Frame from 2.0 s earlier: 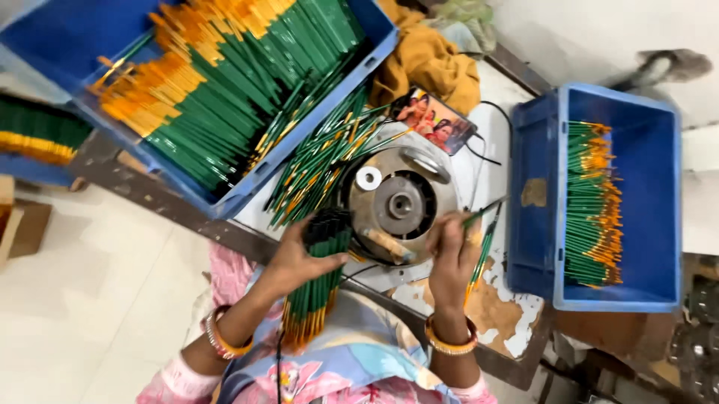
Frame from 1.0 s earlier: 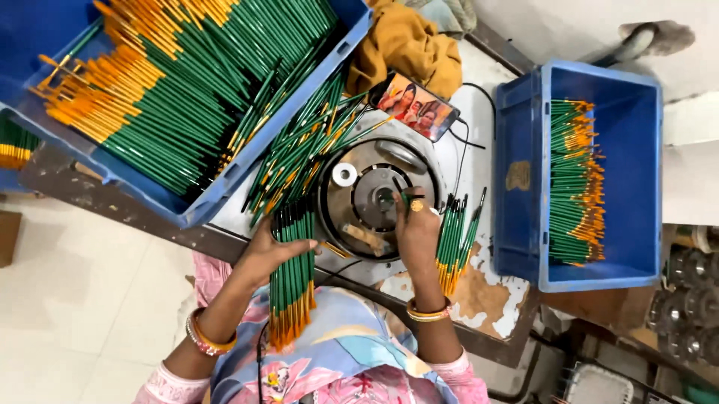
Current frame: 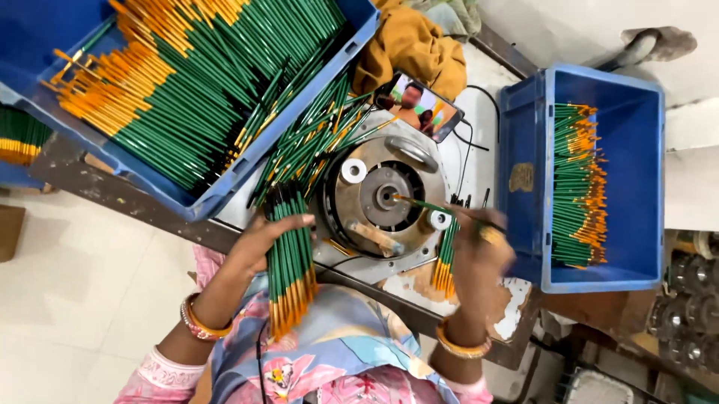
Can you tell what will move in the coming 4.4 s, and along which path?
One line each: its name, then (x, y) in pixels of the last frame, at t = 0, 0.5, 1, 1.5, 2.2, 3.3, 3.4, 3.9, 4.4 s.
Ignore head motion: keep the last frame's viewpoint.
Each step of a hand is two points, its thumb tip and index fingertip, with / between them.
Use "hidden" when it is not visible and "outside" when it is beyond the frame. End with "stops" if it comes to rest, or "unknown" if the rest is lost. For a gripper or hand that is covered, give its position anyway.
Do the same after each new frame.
large bundle of green paintbrushes: (290, 264) (296, 278) (311, 284) (300, 272) (308, 268) (300, 275) (301, 277) (317, 278) (313, 277)
small bunch of green paintbrushes: (458, 215) (412, 205) (361, 253) (416, 203) (427, 203) (411, 199) (411, 199) (416, 204) (423, 201)
left hand: (308, 223)/(302, 210) (314, 246)/(306, 216) (341, 273)/(332, 232) (316, 234)/(308, 208) (331, 246)/(311, 215) (319, 246)/(308, 219) (320, 248)/(309, 218) (349, 269)/(342, 228) (344, 266)/(335, 226)
right hand: (448, 213)/(448, 210) (406, 206)/(415, 201) (382, 244)/(384, 230) (422, 205)/(425, 199) (416, 208)/(416, 201) (404, 199)/(414, 195) (403, 200)/(412, 195) (407, 202)/(412, 190) (410, 203)/(414, 194)

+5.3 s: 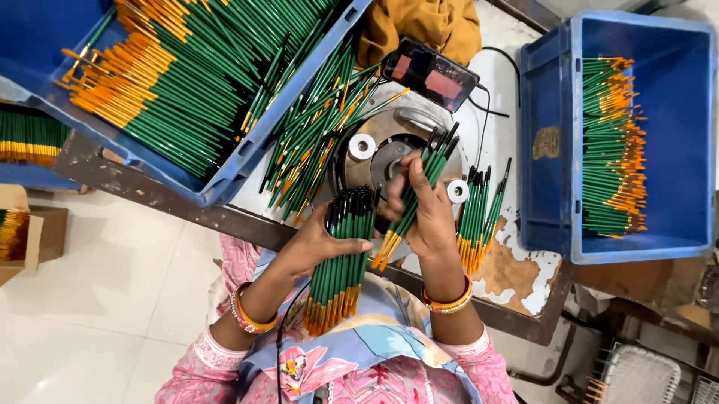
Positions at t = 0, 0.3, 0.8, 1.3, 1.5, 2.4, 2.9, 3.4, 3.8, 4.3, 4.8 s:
large bundle of green paintbrushes: (340, 261) (322, 267) (300, 248) (304, 254) (308, 257) (299, 240) (307, 249) (325, 247) (292, 214) (287, 231) (302, 245)
small bunch of green paintbrushes: (416, 196) (373, 235) (480, 183) (417, 173) (416, 176) (425, 162) (415, 169) (474, 199) (510, 171) (423, 168) (431, 164)
left hand: (365, 247)/(366, 211) (353, 257)/(353, 214) (308, 201)/(310, 199) (321, 224)/(309, 194) (324, 231)/(310, 198) (317, 217)/(306, 196) (329, 226)/(318, 203) (352, 241)/(347, 205) (315, 200)/(307, 184) (297, 200)/(292, 188) (321, 218)/(312, 194)
right hand: (418, 172)/(404, 168) (360, 243)/(364, 221) (461, 179)/(461, 175) (413, 173)/(421, 165) (408, 179)/(414, 168) (416, 171)/(424, 160) (414, 176)/(421, 160) (424, 193)/(429, 183) (467, 177)/(466, 175) (414, 167)/(422, 157) (413, 173)/(419, 156)

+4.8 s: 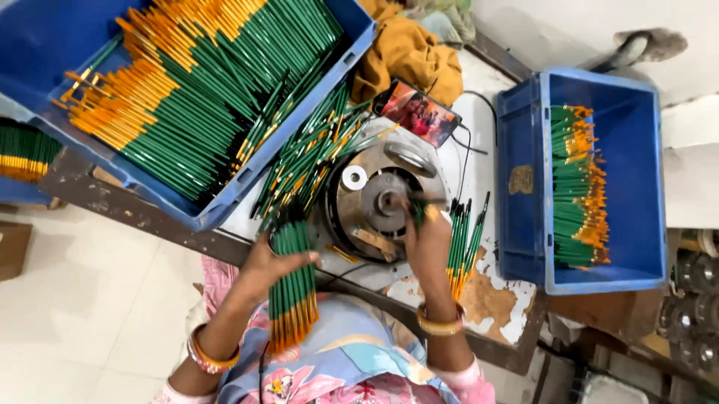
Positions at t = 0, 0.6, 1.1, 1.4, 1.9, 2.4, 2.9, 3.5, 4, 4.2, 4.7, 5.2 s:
large bundle of green paintbrushes: (292, 281) (294, 269) (293, 279) (300, 283) (297, 281) (297, 278) (312, 274) (292, 262) (299, 277) (305, 276) (297, 272) (297, 269)
small bunch of green paintbrushes: (418, 210) (430, 209) (404, 207) (423, 224) (427, 220) (402, 209) (360, 259) (409, 205) (411, 206) (372, 254) (410, 207) (404, 203)
left hand: (313, 255)/(305, 231) (304, 231)/(304, 229) (306, 252)/(299, 230) (323, 261)/(309, 226) (313, 244)/(307, 231) (315, 255)/(303, 231) (337, 272)/(334, 237) (314, 249)/(303, 229) (323, 261)/(311, 229) (334, 273)/(329, 238) (307, 233)/(306, 226) (313, 250)/(304, 225)
right hand: (402, 217)/(407, 202) (427, 214)/(434, 203) (400, 212)/(411, 197) (396, 220)/(401, 209) (419, 222)/(426, 213) (399, 220)/(412, 198) (378, 250)/(382, 238) (408, 219)/(416, 199) (404, 215)/(411, 200) (381, 241)/(387, 231) (414, 208)/(425, 199) (401, 213)/(412, 196)

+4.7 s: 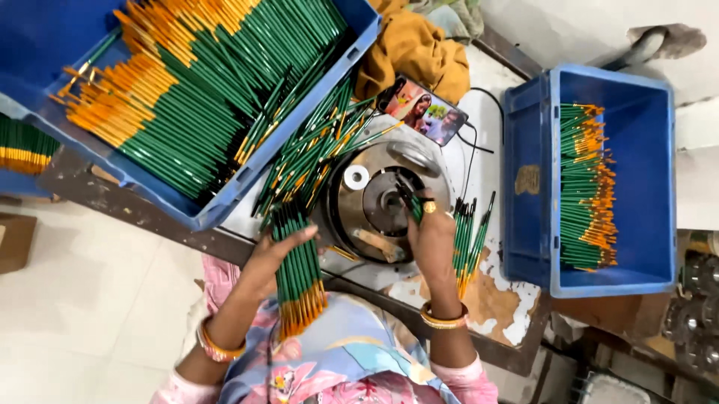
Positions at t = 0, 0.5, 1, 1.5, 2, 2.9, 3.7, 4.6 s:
large bundle of green paintbrushes: (298, 269) (298, 265) (307, 270) (295, 263) (295, 262) (304, 269) (315, 262) (295, 265)
small bunch of green paintbrushes: (413, 203) (407, 198) (393, 247) (416, 202) (405, 197) (412, 199) (368, 250) (405, 199)
left hand: (308, 229)/(307, 222) (314, 246)/(305, 220) (336, 258)/(329, 222) (310, 237)/(302, 217) (315, 248)/(306, 234) (320, 242)/(315, 228) (341, 264)/(338, 235) (312, 245)/(305, 227)
right hand: (417, 204)/(429, 195) (404, 208)/(415, 191) (389, 242)/(395, 233) (415, 212)/(422, 191) (404, 204)/(415, 188) (411, 209)/(419, 188) (372, 246)/(381, 230) (404, 207)/(414, 190)

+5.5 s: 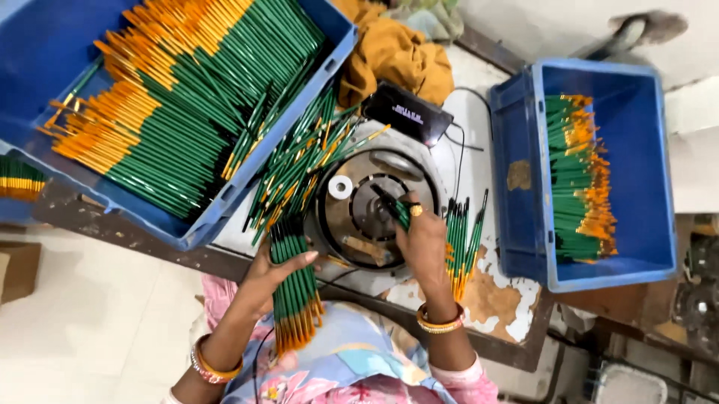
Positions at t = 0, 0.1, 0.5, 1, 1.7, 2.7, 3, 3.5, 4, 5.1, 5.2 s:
large bundle of green paintbrushes: (293, 284) (294, 291) (298, 290) (316, 295) (278, 286) (308, 290) (292, 276) (293, 285) (311, 281) (301, 287) (305, 282)
small bunch of green paintbrushes: (397, 209) (395, 216) (399, 211) (410, 254) (598, 217) hidden hidden hidden hidden hidden hidden
small bunch of green paintbrushes: hidden hidden hidden hidden hidden (379, 266) (457, 216) (411, 212) (364, 242) (415, 207) (393, 235)
left hand: (310, 262)/(303, 245) (311, 265)/(304, 248) (321, 275)/(309, 252) (340, 289)/(335, 258) (293, 251)/(290, 237) (336, 279)/(328, 247) (301, 244)/(301, 239) (306, 261)/(298, 245) (333, 278)/(323, 247) (317, 268)/(310, 250) (329, 276)/(320, 249)
right hand: (397, 223)/(404, 201) (396, 223)/(403, 204) (399, 214)/(412, 204) (382, 239)/(384, 245) (567, 217)/(580, 207) (398, 250)/(398, 239) (465, 220)/(461, 216) (403, 208)/(408, 208) (379, 238)/(378, 230) (400, 208)/(402, 203) (380, 232)/(383, 225)

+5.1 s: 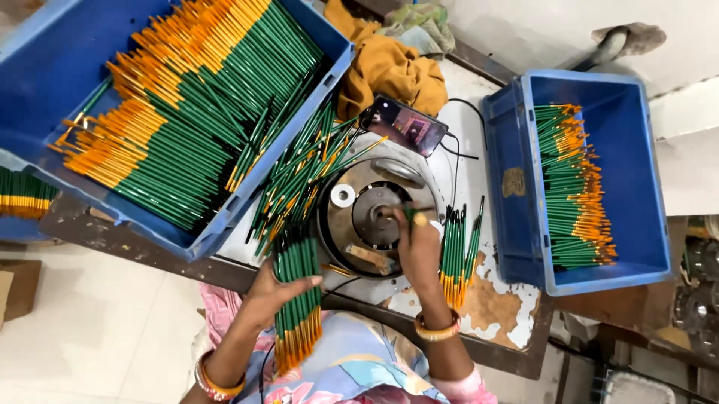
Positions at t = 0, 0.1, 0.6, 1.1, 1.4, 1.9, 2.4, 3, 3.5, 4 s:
large bundle of green paintbrushes: (297, 297) (301, 293) (295, 295) (297, 297) (308, 284) (292, 292) (290, 293) (287, 280) (289, 295) (295, 297)
small bunch of green paintbrushes: (408, 217) (386, 245) (398, 215) (390, 215) (364, 263) (400, 216) (396, 215) (463, 217) (397, 223) (395, 220)
left hand: (312, 279)/(305, 260) (324, 286)/(315, 260) (311, 268)/(306, 255) (314, 278)/(311, 268) (331, 290)/(324, 257) (304, 263)/(301, 254) (302, 267)/(297, 255) (316, 274)/(305, 249) (307, 270)/(301, 256) (312, 274)/(304, 259)
right hand: (392, 218)/(394, 213) (374, 242)/(377, 235) (401, 225)/(403, 209) (392, 224)/(396, 215) (370, 261)/(373, 249) (414, 222)/(413, 212) (392, 220)/(399, 211) (415, 233)/(419, 232) (391, 223)/(398, 216) (394, 222)/(398, 208)

